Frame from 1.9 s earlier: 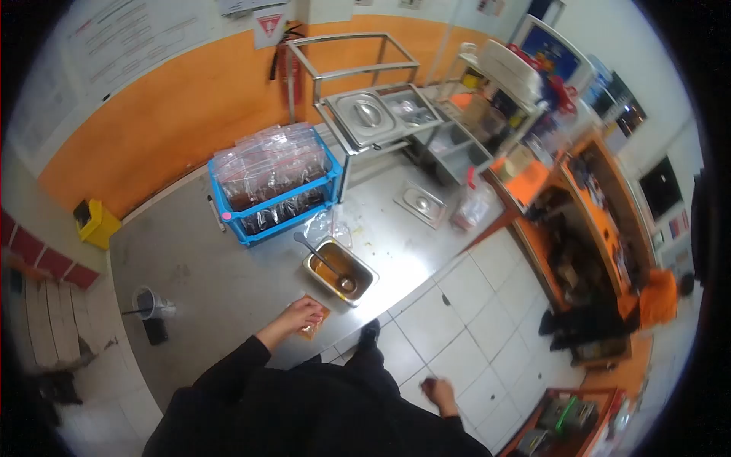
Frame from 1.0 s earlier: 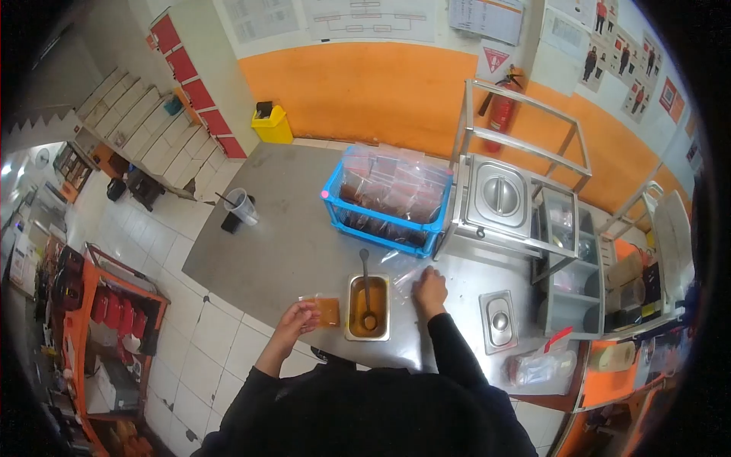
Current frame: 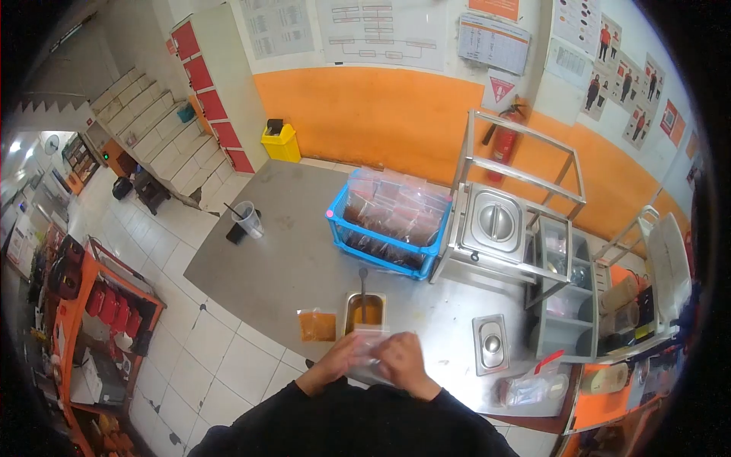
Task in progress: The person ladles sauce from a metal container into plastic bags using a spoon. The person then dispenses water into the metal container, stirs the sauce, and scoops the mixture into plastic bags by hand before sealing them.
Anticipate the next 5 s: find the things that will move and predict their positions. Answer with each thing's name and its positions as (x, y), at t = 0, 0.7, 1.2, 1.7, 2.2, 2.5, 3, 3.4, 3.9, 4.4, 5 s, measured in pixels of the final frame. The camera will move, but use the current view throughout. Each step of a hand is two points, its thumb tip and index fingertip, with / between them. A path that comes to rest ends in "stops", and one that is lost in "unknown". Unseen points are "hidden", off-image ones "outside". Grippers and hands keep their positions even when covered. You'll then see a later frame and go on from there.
small clear zip bag: (368, 348) (363, 359) (366, 367) (360, 365) (348, 369) (349, 370) (343, 362) (340, 350) (351, 354) (360, 365) (361, 369)
metal ladle: (363, 297) (363, 297) (363, 297) (363, 297) (363, 297) (363, 297) (363, 297) (365, 316) (385, 340) (384, 336) (398, 329)
rectangular metal sauce container: (364, 314) (364, 314) (364, 314) (364, 314) (364, 314) (364, 314) (364, 314) (364, 314) (364, 314) (383, 330) (384, 336)
left hand: (357, 338)/(371, 336) (361, 355)/(351, 342) (365, 364)/(366, 361) (355, 366)/(347, 359) (355, 369)/(343, 339) (356, 376)/(345, 341) (357, 366)/(341, 337) (350, 350)/(349, 345) (363, 361)/(356, 354) (370, 372)/(361, 362) (370, 376)/(362, 367)
right hand: (380, 361)/(377, 353) (373, 364)/(376, 362) (371, 370)/(376, 368) (367, 362)/(373, 362) (350, 368)/(354, 364) (346, 379)/(350, 372) (343, 378)/(348, 364) (358, 295)/(357, 284) (401, 347)/(402, 348) (394, 362)/(397, 347) (414, 351)/(413, 344)

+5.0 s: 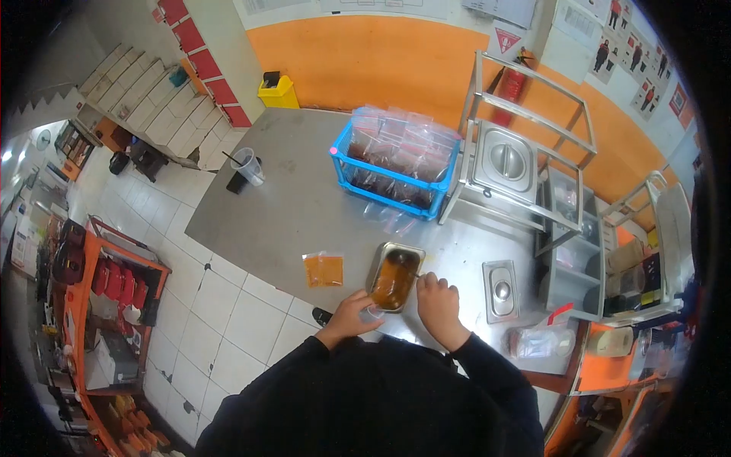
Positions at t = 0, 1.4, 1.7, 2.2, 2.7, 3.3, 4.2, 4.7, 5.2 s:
small clear zip bag: (371, 313) (352, 295) (347, 283) (368, 269) (368, 270) (371, 265) (368, 270) (359, 262) (315, 251)
metal ladle: (409, 270) (399, 283) (406, 276) (409, 270) (401, 272) (399, 272) (398, 276) (413, 256) (394, 272)
rectangular metal sauce container: (395, 276) (378, 269) stops
left hand: (381, 321)/(372, 311) (362, 302)/(363, 295) (359, 291)/(349, 267) (376, 280)/(360, 250) (381, 278)/(360, 249) (382, 275)/(360, 247) (382, 276)/(367, 247) (362, 266)/(352, 237) (265, 233)/(313, 200)
right hand: (427, 293)/(426, 285) (414, 296)/(419, 299) (421, 290)/(426, 296) (428, 288)/(435, 293) (422, 289)/(432, 290) (423, 289)/(433, 288) (427, 288)/(432, 282) (432, 275)/(437, 278) (411, 279)/(413, 280)

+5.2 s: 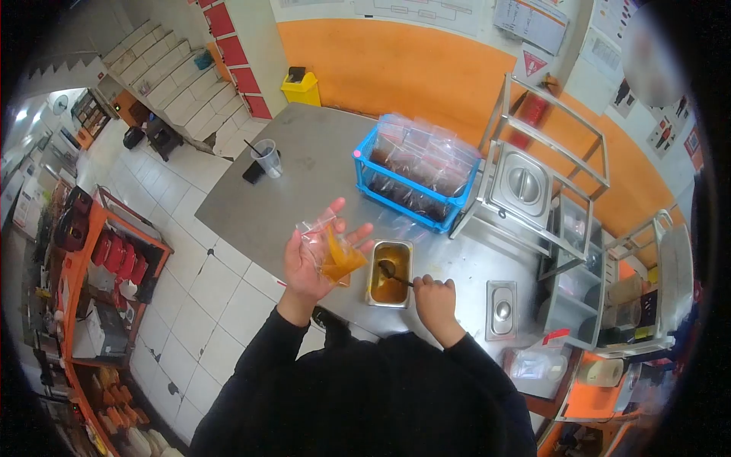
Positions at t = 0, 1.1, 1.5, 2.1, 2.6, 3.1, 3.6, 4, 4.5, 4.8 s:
small clear zip bag: (332, 250) (364, 267) (361, 267) (359, 295) (343, 275) stops
small clear zip bag: hidden hidden hidden hidden (396, 223) (399, 225) (418, 260) (393, 312) (374, 317) (377, 314)
metal ladle: (403, 280) (386, 298) stops
left hand: (290, 226)/(339, 200) (350, 260)/(356, 253) (347, 262)/(349, 260) (352, 287)/(352, 288) (327, 267)/(300, 254) (304, 297)/(282, 280) (357, 288)/(345, 256) (392, 307)/(393, 298) (374, 319)/(370, 312) (370, 312)/(374, 306)
right hand: (419, 289)/(421, 289) (381, 261)/(375, 253) (379, 262)/(375, 235) (370, 287)/(363, 258) (430, 242)/(429, 236) (410, 236)/(407, 231) (428, 260)/(430, 255) (400, 310)/(404, 311) (373, 319)/(382, 321) (373, 320)/(380, 320)

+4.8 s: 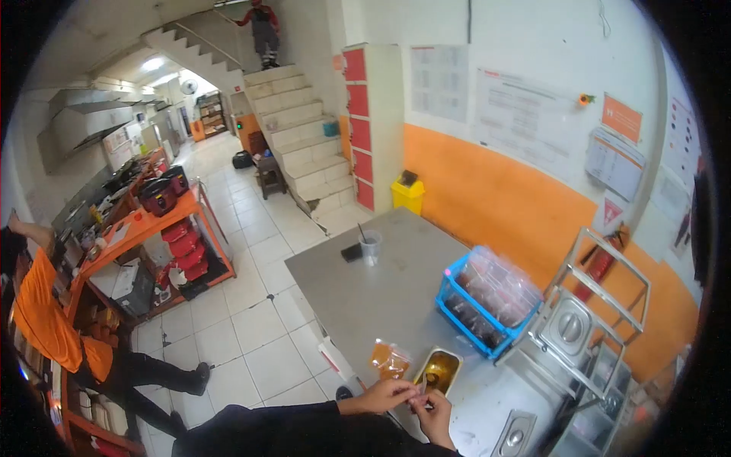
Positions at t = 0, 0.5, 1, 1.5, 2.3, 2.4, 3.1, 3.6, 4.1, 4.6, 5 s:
small clear zip bag: (418, 398) (430, 399) (426, 405) (419, 404) (420, 408) (419, 407) (418, 404) (416, 400) (416, 387) (424, 367) (433, 368)
metal ladle: (431, 380) (431, 380) (431, 380) (431, 380) (431, 380) (431, 380) (431, 380) (431, 380) (434, 382) (445, 370) (454, 375)
left hand: (413, 395)/(417, 392) (426, 403)/(422, 399) (424, 405)/(419, 402) (417, 406)/(417, 401) (416, 412)/(410, 408) (413, 412)/(408, 407) (416, 415)/(424, 381) (416, 410)/(414, 386) (418, 394)/(416, 389) (433, 369)/(429, 373) (442, 374)/(434, 368)
right hand: (412, 402)/(418, 404) (425, 407)/(430, 404) (426, 409)/(428, 405) (419, 408)/(425, 405) (419, 412)/(421, 410) (421, 411)/(424, 411) (422, 403)/(429, 401) (408, 409)/(415, 405) (436, 401)/(443, 394) (449, 389)/(450, 388) (462, 399)/(460, 395)

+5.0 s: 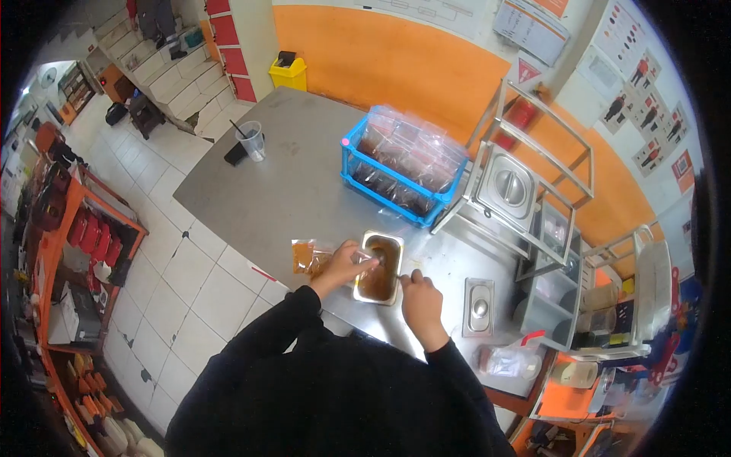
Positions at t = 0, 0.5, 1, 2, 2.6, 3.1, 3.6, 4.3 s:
small clear zip bag: (364, 259) (370, 279) (373, 276) (385, 282) (375, 274) (384, 288) (382, 289) (355, 277)
metal ladle: (391, 268) (396, 277) (399, 273) (406, 282) (401, 276) (404, 290) (402, 301) (404, 291)
rectangular metal sauce container: (378, 268) (387, 275) (388, 274) (396, 278) (390, 278) (397, 285) (394, 284) (383, 279)
left hand: (377, 264)/(366, 257) (382, 288)/(373, 278) (386, 286)/(376, 273) (397, 291)/(387, 277) (385, 275)/(375, 269) (394, 297)/(385, 284) (394, 297)/(387, 286) (362, 270)/(365, 268)
right hand: (410, 290)/(406, 284) (411, 304)/(411, 298) (414, 295)/(412, 288) (420, 301)/(416, 295) (409, 300)/(407, 294) (415, 304)/(415, 302) (420, 310)/(419, 309) (425, 305)/(422, 305)

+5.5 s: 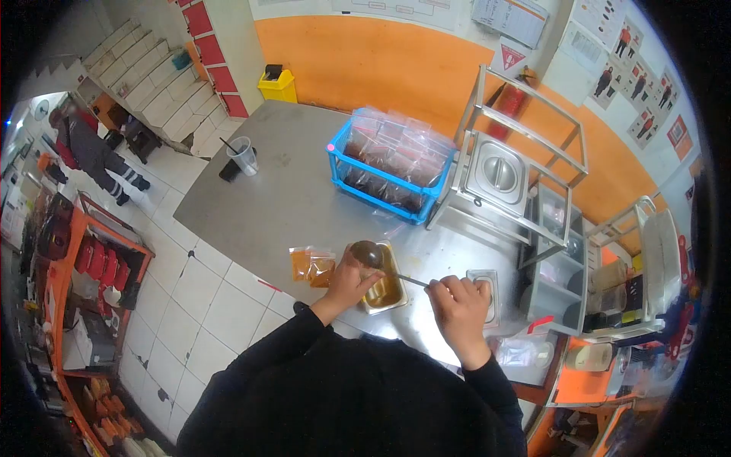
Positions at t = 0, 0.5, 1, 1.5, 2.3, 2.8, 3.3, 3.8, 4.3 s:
small clear zip bag: (362, 268) (361, 276) (358, 273) (344, 272) (368, 276) (390, 281) (401, 276) (408, 277) (395, 274)
metal ladle: (401, 276) (399, 280) (404, 270) (387, 274) (399, 287) (411, 293) (423, 270) (426, 270) (418, 282)
rectangular metal sauce container: (380, 278) (380, 278) (380, 278) (380, 278) (392, 283) (403, 288) (410, 282) stops
left hand: (383, 277)/(370, 245) (380, 280)/(369, 250) (370, 276)/(357, 251) (356, 271)/(345, 260) (376, 282)/(369, 263) (397, 284)/(391, 273) (407, 279)/(402, 269) (411, 279)/(408, 268) (402, 278)/(398, 267)
right hand: (432, 291)/(437, 289) (431, 292)/(436, 291) (428, 292)/(433, 293) (400, 291)/(401, 288) (416, 304)/(413, 299) (425, 312)/(426, 308) (432, 290)/(435, 283) (434, 287)/(435, 287) (424, 298)/(425, 297)

